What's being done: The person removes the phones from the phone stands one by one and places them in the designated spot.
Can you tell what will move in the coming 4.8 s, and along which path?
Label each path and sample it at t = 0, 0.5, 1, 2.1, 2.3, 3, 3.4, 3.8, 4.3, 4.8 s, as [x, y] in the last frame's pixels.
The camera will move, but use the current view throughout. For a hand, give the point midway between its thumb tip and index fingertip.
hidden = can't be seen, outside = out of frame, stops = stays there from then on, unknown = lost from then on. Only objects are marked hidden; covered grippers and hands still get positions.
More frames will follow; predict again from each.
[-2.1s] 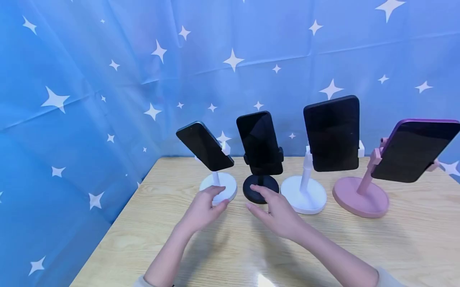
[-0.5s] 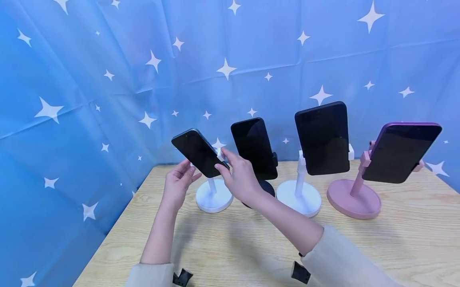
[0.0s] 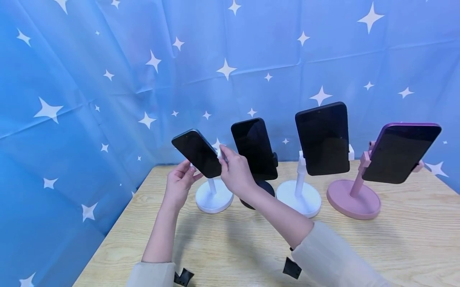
phone with light blue edges: [199, 154] [199, 155] [197, 160] [216, 183] [227, 187] [286, 195] [298, 204] [298, 205] [297, 204] [293, 203]
white phone stand: [211, 183] [212, 184] [213, 187] [226, 215] [235, 220] [271, 229] [277, 236] [277, 237] [277, 237] [275, 243]
left hand: [202, 161] [203, 162] [202, 165] [216, 196] [226, 199] [278, 211] [286, 219] [286, 219] [286, 208] [299, 205]
right hand: [225, 153] [225, 155] [225, 163] unknown

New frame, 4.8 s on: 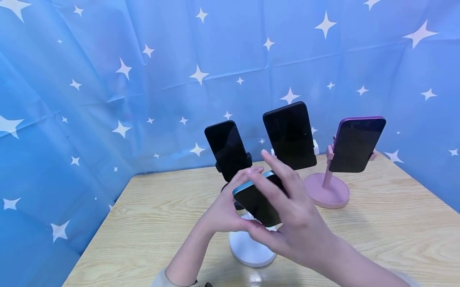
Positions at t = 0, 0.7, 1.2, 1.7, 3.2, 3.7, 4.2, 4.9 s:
phone with light blue edges: [264, 198] [260, 195] [260, 193] [260, 192] hidden [278, 210] [304, 222] [322, 232]
white phone stand: [251, 238] [250, 236] [251, 234] [251, 233] [252, 234] [251, 233] [252, 226] [242, 225]
left hand: [269, 199] [272, 207] [271, 207] [271, 206] [272, 205] [272, 206] [273, 208] [256, 207]

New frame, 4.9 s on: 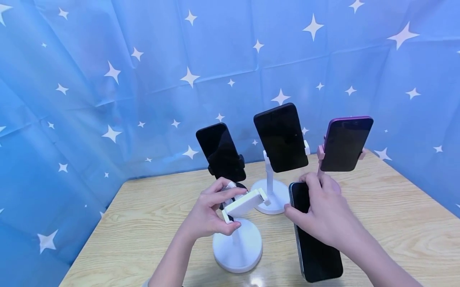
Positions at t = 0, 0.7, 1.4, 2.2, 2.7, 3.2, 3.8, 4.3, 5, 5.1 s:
phone with light blue edges: [315, 231] [308, 249] [303, 256] [304, 258] [301, 260] [302, 261] [305, 261] stops
white phone stand: [235, 227] [194, 217] [183, 195] [183, 189] [182, 189] [182, 189] [183, 188] stops
left hand: [249, 209] [197, 192] [187, 169] [193, 163] [188, 164] [187, 165] stops
right hand: [298, 195] [297, 213] [292, 223] [292, 227] [290, 230] stops

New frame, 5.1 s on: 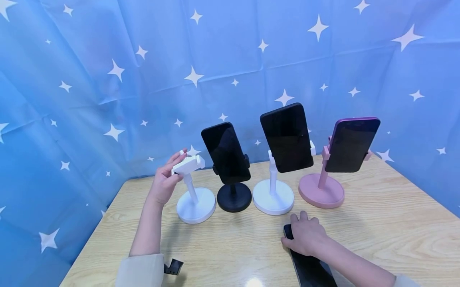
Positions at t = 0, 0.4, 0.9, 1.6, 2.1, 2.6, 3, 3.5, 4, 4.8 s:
left hand: [190, 166] [189, 166] [190, 164] [186, 171] [197, 187] [222, 180] [223, 168] [222, 167] [223, 163] [225, 168]
right hand: [294, 231] [294, 231] [293, 232] [293, 229] [290, 223] [263, 194] [254, 168] [253, 155] [250, 157] [253, 162]

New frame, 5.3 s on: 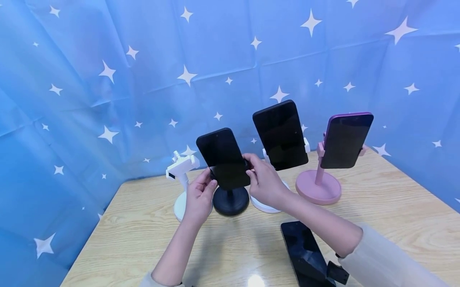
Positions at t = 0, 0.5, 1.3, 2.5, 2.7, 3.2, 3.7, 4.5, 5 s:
black phone: [224, 159] [228, 167] [239, 184] [242, 192] [242, 191] [242, 191] [234, 183] [232, 182] [230, 181]
black phone stand: [230, 193] [232, 205] [242, 227] [245, 232] [245, 232] [244, 232] [242, 231] stops
left hand: [220, 173] [225, 183] [234, 201] [236, 212] [235, 211] [233, 195] [250, 200] [247, 207] [246, 208]
right hand: [250, 165] [255, 174] [268, 191] [272, 198] [274, 197] [258, 175] [216, 178] [226, 175] [226, 174]

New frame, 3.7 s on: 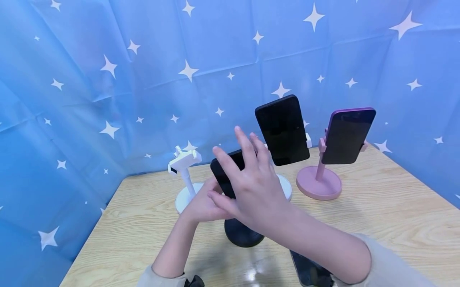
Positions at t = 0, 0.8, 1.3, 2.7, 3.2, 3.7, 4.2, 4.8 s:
black phone: [236, 179] [234, 177] [231, 176] [229, 177] [229, 179] [231, 185] [237, 190] [246, 208]
black phone stand: [243, 226] [243, 224] [244, 223] [243, 222] [243, 223] [241, 224] [240, 226] [232, 226]
left hand: [252, 195] [248, 202] [247, 203] [246, 202] [247, 199] [250, 197] [251, 200] [246, 201]
right hand: [219, 173] [228, 170] [228, 169] [225, 169] [224, 171] [225, 173] [226, 177] [225, 184]

